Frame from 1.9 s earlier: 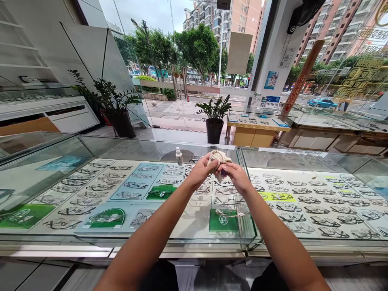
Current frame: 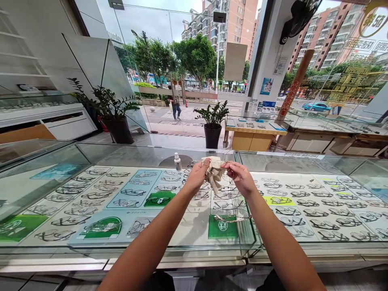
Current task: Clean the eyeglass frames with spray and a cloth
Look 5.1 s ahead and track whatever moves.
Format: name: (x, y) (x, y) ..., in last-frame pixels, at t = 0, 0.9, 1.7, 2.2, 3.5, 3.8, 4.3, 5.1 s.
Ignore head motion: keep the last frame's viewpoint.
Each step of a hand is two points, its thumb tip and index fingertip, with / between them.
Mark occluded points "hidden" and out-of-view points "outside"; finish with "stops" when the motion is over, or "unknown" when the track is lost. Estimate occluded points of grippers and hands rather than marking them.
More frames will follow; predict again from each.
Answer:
beige cleaning cloth: (214, 173) (217, 180) (218, 178) (200, 164) (148, 180) stops
thin rose-gold round eyeglasses: (221, 167) (224, 166) (222, 168) (233, 162) (232, 154) (234, 135) (231, 142) (229, 129)
left hand: (211, 158)/(217, 165) (222, 168)/(227, 169) (227, 172)/(225, 173) (195, 151)/(198, 159) (170, 148)/(159, 137) (219, 135)/(213, 109) (234, 149)/(229, 129) (221, 136)/(212, 123)
right hand: (229, 165)/(225, 168) (223, 167)/(218, 165) (224, 167)/(225, 166) (235, 160)/(234, 160) (236, 152)/(235, 154) (242, 131)/(242, 134) (243, 139)/(242, 144) (240, 137)/(250, 123)

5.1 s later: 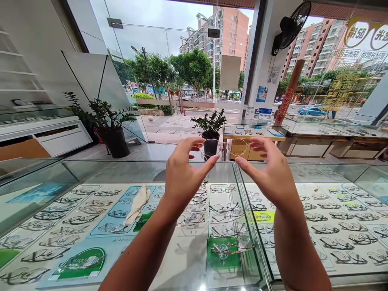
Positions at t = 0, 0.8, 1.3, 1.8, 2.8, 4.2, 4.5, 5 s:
right hand: (238, 158)/(249, 141) (237, 158)/(244, 148) (237, 158)/(244, 148) (236, 160)/(242, 151) (239, 157)/(246, 148) (253, 143)/(248, 139) (253, 141)/(245, 142) (252, 140)/(245, 139)

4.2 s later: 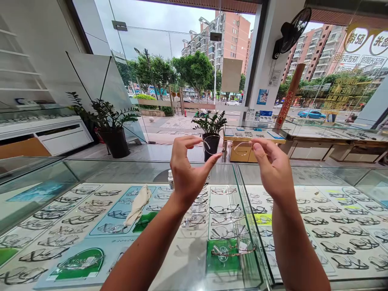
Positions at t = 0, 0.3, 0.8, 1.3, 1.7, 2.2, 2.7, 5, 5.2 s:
thin rose-gold round eyeglasses: (226, 145) (226, 147) (225, 147) (224, 145) (224, 152) (227, 159) (225, 151) hidden hidden
left hand: (219, 153)/(202, 141) (220, 154)/(203, 142) (220, 155)/(205, 141) (218, 154)/(204, 137) (226, 161)/(220, 143) (225, 165)/(220, 143) (233, 160)/(231, 165) unknown
right hand: (255, 145)/(250, 141) (255, 143)/(247, 144) (254, 142)/(247, 141) (251, 145)/(245, 142) (237, 156)/(234, 157) (231, 162)/(229, 164) (231, 157)/(227, 160) (230, 156)/(247, 178) (240, 151)/(245, 177)

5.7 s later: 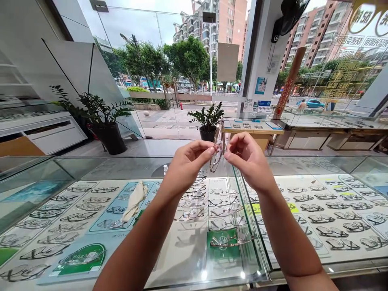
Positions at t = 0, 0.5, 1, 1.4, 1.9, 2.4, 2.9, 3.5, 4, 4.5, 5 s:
dark-rimmed metal eyeglasses: (218, 148) (219, 149) (220, 152) (213, 146) (211, 142) (211, 142) (219, 142) (218, 146) (216, 148) (222, 146) (224, 151)
left hand: (218, 149)/(217, 151) (220, 153)/(220, 155) (221, 156)/(220, 158) (209, 141)/(205, 143) (205, 137)/(200, 140) (212, 145)/(211, 143) (215, 148)/(216, 149) (218, 151)/(217, 152) (218, 152)/(215, 154) (203, 142)/(210, 144) (164, 164)/(161, 164)
right hand: (223, 153)/(232, 146) (223, 154)/(232, 147) (224, 156)/(237, 151) (235, 144)/(248, 144) (239, 139)/(250, 148) (217, 159)/(209, 143) (228, 150)/(231, 129) (216, 156)/(212, 147) (214, 155)/(210, 153) (222, 151)/(218, 149) (224, 155)/(219, 155)

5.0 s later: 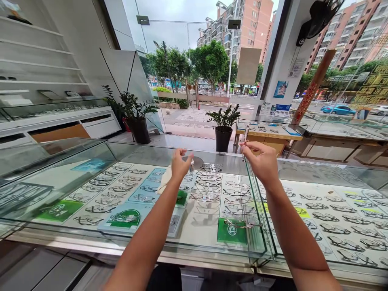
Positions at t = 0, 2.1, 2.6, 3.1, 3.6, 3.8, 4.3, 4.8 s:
beige cleaning cloth: (166, 179) (166, 179) (166, 179) (166, 179) (166, 179) (166, 179) (162, 184) (206, 168)
dark-rimmed metal eyeglasses: (245, 143) (234, 178) (239, 177) (241, 174) (240, 174) (239, 176) (239, 177) (243, 174)
small white spray bottle: (192, 164) (222, 173) (228, 180) (204, 169) (188, 161) stops
left hand: (191, 152)/(188, 152) (229, 167)/(220, 179) (238, 176)/(224, 184) unknown
right hand: (245, 146)/(240, 146) (236, 173)/(232, 177) (240, 170)/(236, 173) (241, 169)/(238, 171) (241, 170)/(238, 172) (241, 170)/(238, 172) (241, 170)/(239, 172) (244, 168)/(240, 170)

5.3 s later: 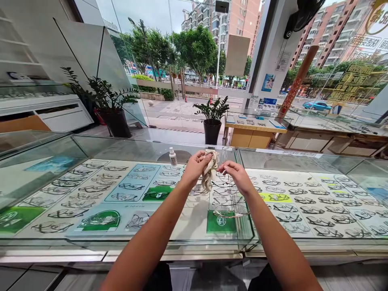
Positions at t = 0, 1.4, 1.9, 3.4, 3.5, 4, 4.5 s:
beige cleaning cloth: (209, 169) (219, 167) (221, 165) (214, 169) stops
left hand: (214, 155)/(209, 156) (218, 158)/(221, 160) (220, 159)/(221, 159) (220, 161)/(218, 163) (216, 155)/(216, 166) (215, 155)/(216, 165) (213, 153)/(216, 165)
right hand: (224, 166)/(221, 171) (220, 168)/(216, 173) (221, 167)/(217, 170) (218, 171)/(214, 176) (217, 172)/(213, 177) (218, 172)/(214, 177) (220, 170)/(216, 175)

